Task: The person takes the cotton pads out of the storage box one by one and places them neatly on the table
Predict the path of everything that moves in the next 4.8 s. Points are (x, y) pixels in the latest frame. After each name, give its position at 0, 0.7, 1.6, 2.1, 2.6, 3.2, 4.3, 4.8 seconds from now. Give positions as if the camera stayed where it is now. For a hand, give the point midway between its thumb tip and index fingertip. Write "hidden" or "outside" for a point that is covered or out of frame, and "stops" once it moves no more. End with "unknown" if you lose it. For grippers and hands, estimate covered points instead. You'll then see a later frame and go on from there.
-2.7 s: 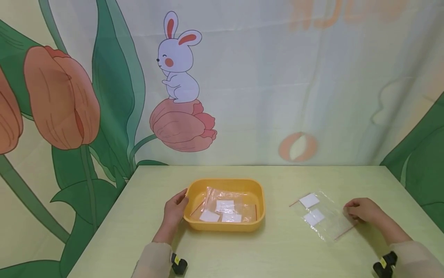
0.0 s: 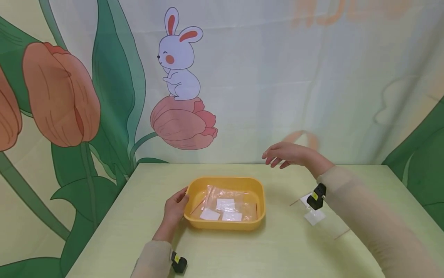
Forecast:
right hand: (255, 155) (238, 162) (226, 175) (224, 182) (224, 186) (226, 191) (229, 197) (227, 197)

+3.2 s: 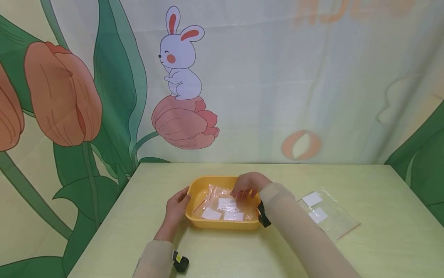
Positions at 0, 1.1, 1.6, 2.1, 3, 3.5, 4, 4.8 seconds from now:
clear zip bag with white cotton pad: (239, 212) (239, 212) (239, 212) (237, 210) (236, 202) (233, 197) (232, 191) (256, 181)
right hand: (227, 191) (230, 197) (229, 197) (227, 191) (226, 182) (223, 176) (223, 170) (246, 162)

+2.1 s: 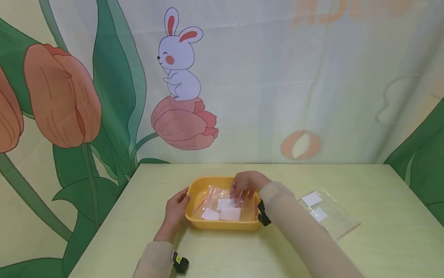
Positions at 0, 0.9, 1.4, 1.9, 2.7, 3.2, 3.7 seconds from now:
clear zip bag with white cotton pad: (237, 210) (235, 202) (233, 198) (232, 191) (255, 182) (276, 186) (295, 190)
right hand: (227, 192) (225, 182) (223, 176) (223, 170) (245, 163) (264, 167) (282, 173)

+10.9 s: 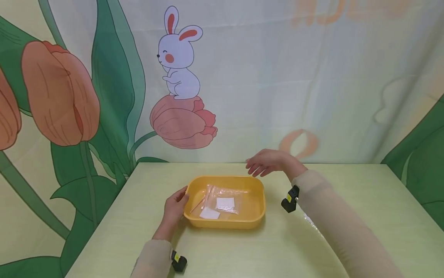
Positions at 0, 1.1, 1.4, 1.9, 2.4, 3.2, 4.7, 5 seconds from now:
clear zip bag with white cotton pad: (225, 201) (225, 201) (225, 201) (223, 204) (220, 206) (218, 205) (220, 195) (221, 192)
right hand: (239, 163) (227, 177) (225, 180) (223, 185) (222, 190) (221, 192) (222, 180) (222, 177)

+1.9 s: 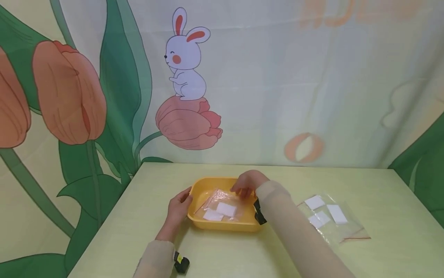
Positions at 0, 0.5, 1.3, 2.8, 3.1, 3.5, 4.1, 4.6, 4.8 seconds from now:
clear zip bag with white cotton pad: (226, 206) (224, 208) (222, 207) (224, 197) (225, 194) (226, 190) (242, 182) (261, 185) (271, 185)
right hand: (227, 187) (226, 192) (225, 194) (226, 182) (226, 179) (228, 176) (244, 171) (265, 176) (273, 178)

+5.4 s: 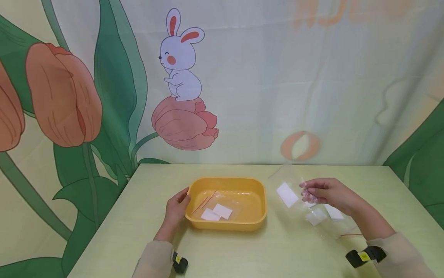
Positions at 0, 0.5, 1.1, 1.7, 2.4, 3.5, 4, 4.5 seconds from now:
clear zip bag with white cotton pad: (289, 190) (306, 198) (320, 210) (332, 217) (336, 221) stops
right hand: (290, 183) (305, 191) (319, 203) (330, 211) (332, 213) (333, 216) (335, 218) unknown

